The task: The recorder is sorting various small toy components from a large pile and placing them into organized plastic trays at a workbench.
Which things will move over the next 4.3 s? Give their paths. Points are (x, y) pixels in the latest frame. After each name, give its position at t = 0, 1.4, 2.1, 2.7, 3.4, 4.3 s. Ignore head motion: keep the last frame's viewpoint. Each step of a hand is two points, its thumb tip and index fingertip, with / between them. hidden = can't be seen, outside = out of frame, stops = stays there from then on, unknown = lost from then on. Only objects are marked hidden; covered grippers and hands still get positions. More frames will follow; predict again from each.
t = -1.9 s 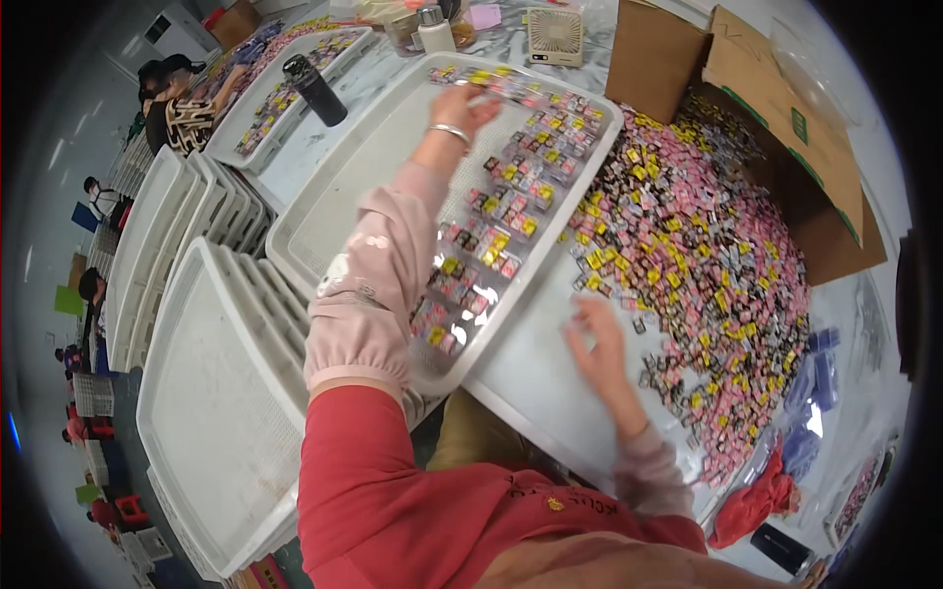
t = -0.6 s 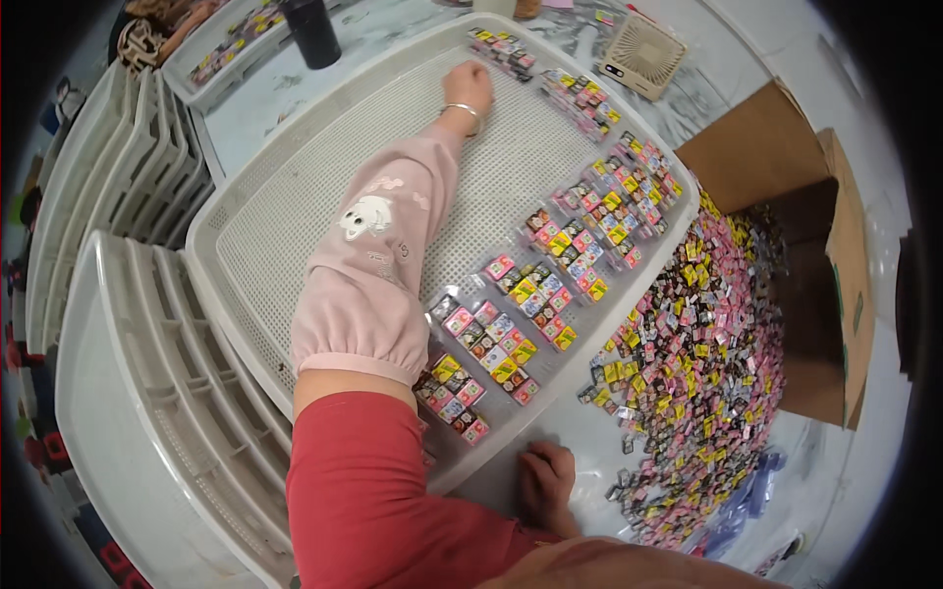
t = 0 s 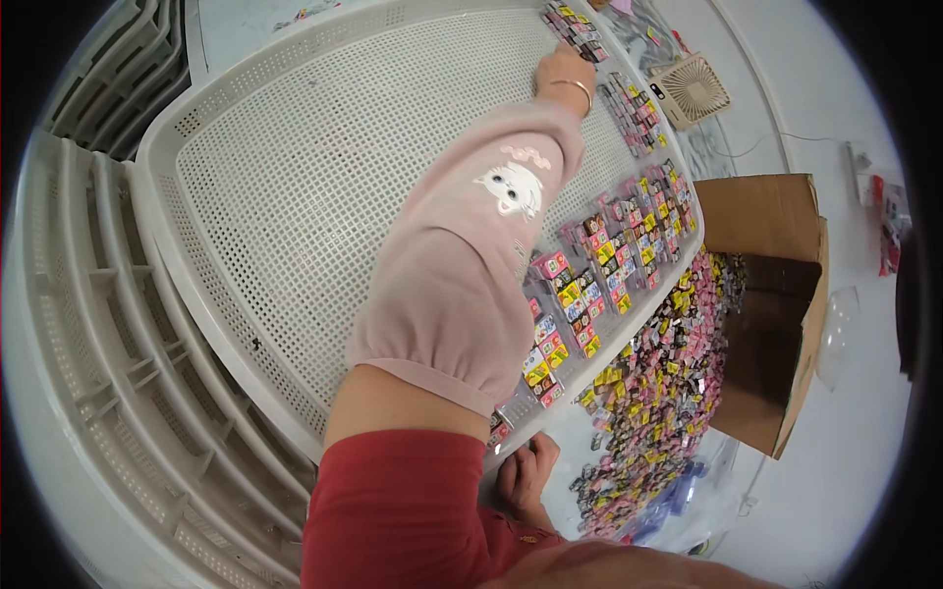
left hand: (580, 75)/(575, 69) (570, 63)/(560, 40) (562, 83)/(566, 65) (585, 90)/(600, 61) (596, 101)/(596, 102) (585, 82)/(600, 62)

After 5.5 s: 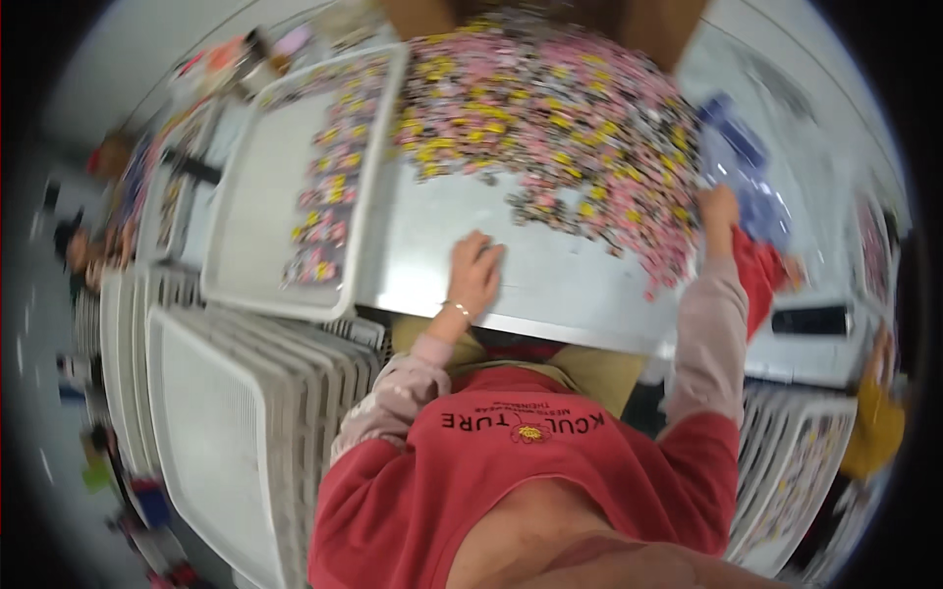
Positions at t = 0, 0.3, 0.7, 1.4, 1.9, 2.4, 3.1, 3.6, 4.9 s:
large white perforated tray: (299, 180) (299, 180) (299, 180) (299, 180) (299, 180) (299, 180) (299, 180) (291, 211) (295, 222)
clear plastic blister pack: hidden hidden hidden (475, 272) (501, 270) (501, 270) (501, 270) (501, 270) (513, 264)
left hand: (492, 265)/(501, 248) (491, 265)/(498, 248) (496, 266)/(503, 249) (437, 275)/(440, 258) (399, 298)/(405, 289) (492, 298)/(495, 285) (363, 270)/(379, 271) (332, 297)/(346, 286) (499, 286)/(504, 271)
right hand: (702, 190)/(712, 194) (714, 189)/(718, 189) (729, 192)/(728, 208) (499, 270)/(500, 261) (521, 234)/(521, 218) (571, 205)/(564, 199) (515, 219)/(512, 214) (557, 251)/(555, 246) (533, 176)/(525, 165)

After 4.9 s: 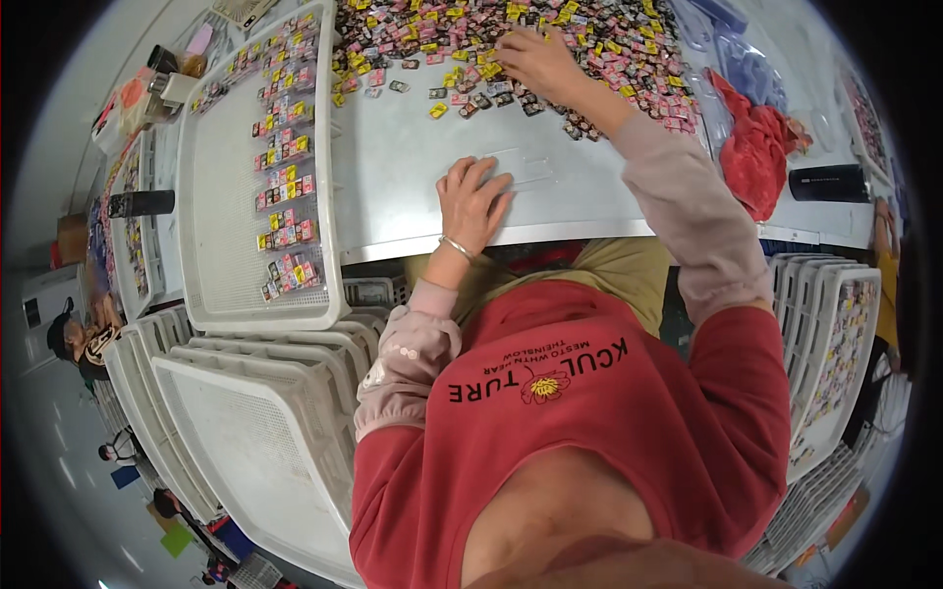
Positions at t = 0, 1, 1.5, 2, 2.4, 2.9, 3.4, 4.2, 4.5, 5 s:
clear plastic blister pack: (516, 166) (509, 176) (505, 181) (502, 181) (502, 180) (498, 182) (499, 180) (499, 181) (499, 181) (506, 165)
brown toy tile: hidden (467, 128) (475, 183) (465, 181) (471, 178) (463, 189) (472, 189) (471, 177) (466, 189) (469, 190)
left hand: (506, 195)/(508, 177) (468, 133)/(458, 124) (487, 197)/(469, 178) (488, 195)/(465, 177) (489, 196)/(462, 172) (487, 196)/(461, 169) (488, 196)/(463, 169) (489, 196)/(464, 168) (490, 196)/(471, 169) (490, 197)/(474, 175)
right hand: (510, 71)/(498, 61) (475, 117)/(465, 109) (485, 168)/(478, 158) (486, 161)/(479, 156) (487, 160)/(481, 155) (494, 179)/(479, 176) (489, 177)/(479, 172) (486, 170)/(483, 163) (483, 174)/(480, 171) (446, 102)/(431, 98)

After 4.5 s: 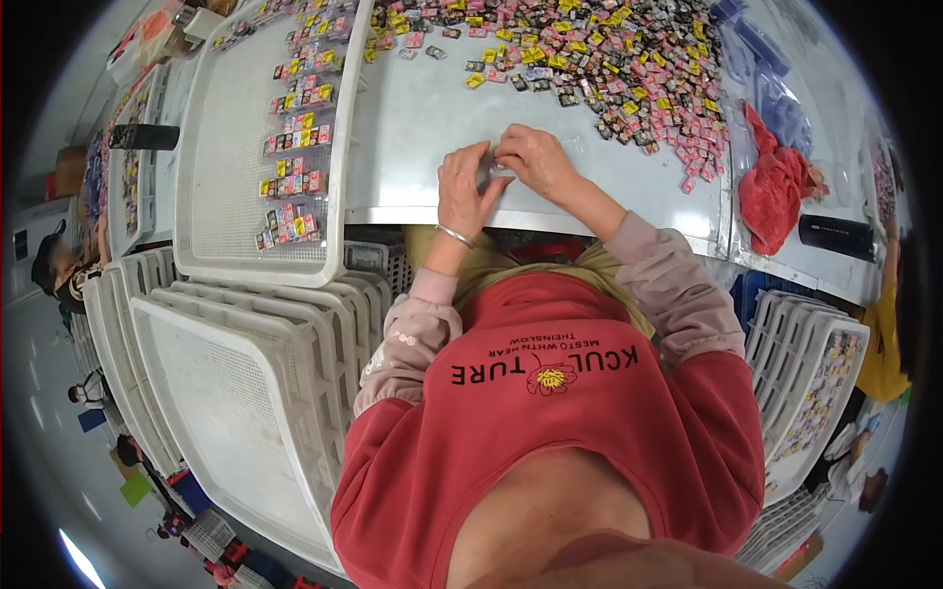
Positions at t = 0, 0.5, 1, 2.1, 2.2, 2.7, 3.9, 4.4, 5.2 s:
clear plastic blister pack: (520, 165) (530, 150) (529, 156) (529, 144) (519, 150) (519, 150) (509, 144) stops
yellow toy tile: (474, 81) (470, 81) (499, 103) (505, 157) (505, 157) (505, 157) (492, 148) (494, 147) (491, 157)
pink toy tile: hidden hidden hidden hidden (500, 77) (533, 132) (545, 134) (540, 151) (504, 153)
left hand: (506, 178)/(492, 149) (506, 179)/(494, 155) (488, 103)/(491, 99) (490, 172)/(491, 156) (473, 155)/(467, 142) (479, 106)/(484, 99) (491, 173)/(494, 153) (494, 172)/(502, 155) (461, 164)/(466, 137)
right hand: (502, 156)/(500, 152) (476, 78)/(461, 71) (502, 104)/(499, 95) (492, 72)/(475, 59) (501, 86)/(481, 69) (515, 114)/(508, 109) (543, 138)/(551, 129) (534, 161)/(538, 145) (532, 127)/(528, 122)

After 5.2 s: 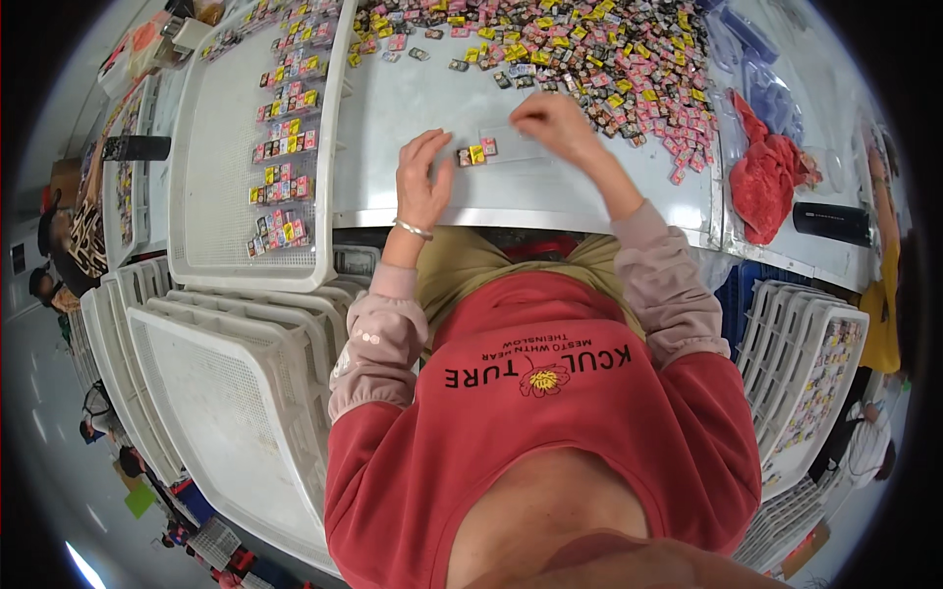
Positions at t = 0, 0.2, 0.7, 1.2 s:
small dark toy tile: hidden hidden (530, 71) (495, 122)
left hand: (448, 164)/(451, 136) (491, 172)/(488, 143) (491, 162)/(490, 146) (487, 111)/(488, 104)
right hand: (518, 124)/(514, 119) (537, 63)/(533, 58) (535, 77)/(532, 69) (515, 118)/(508, 111)

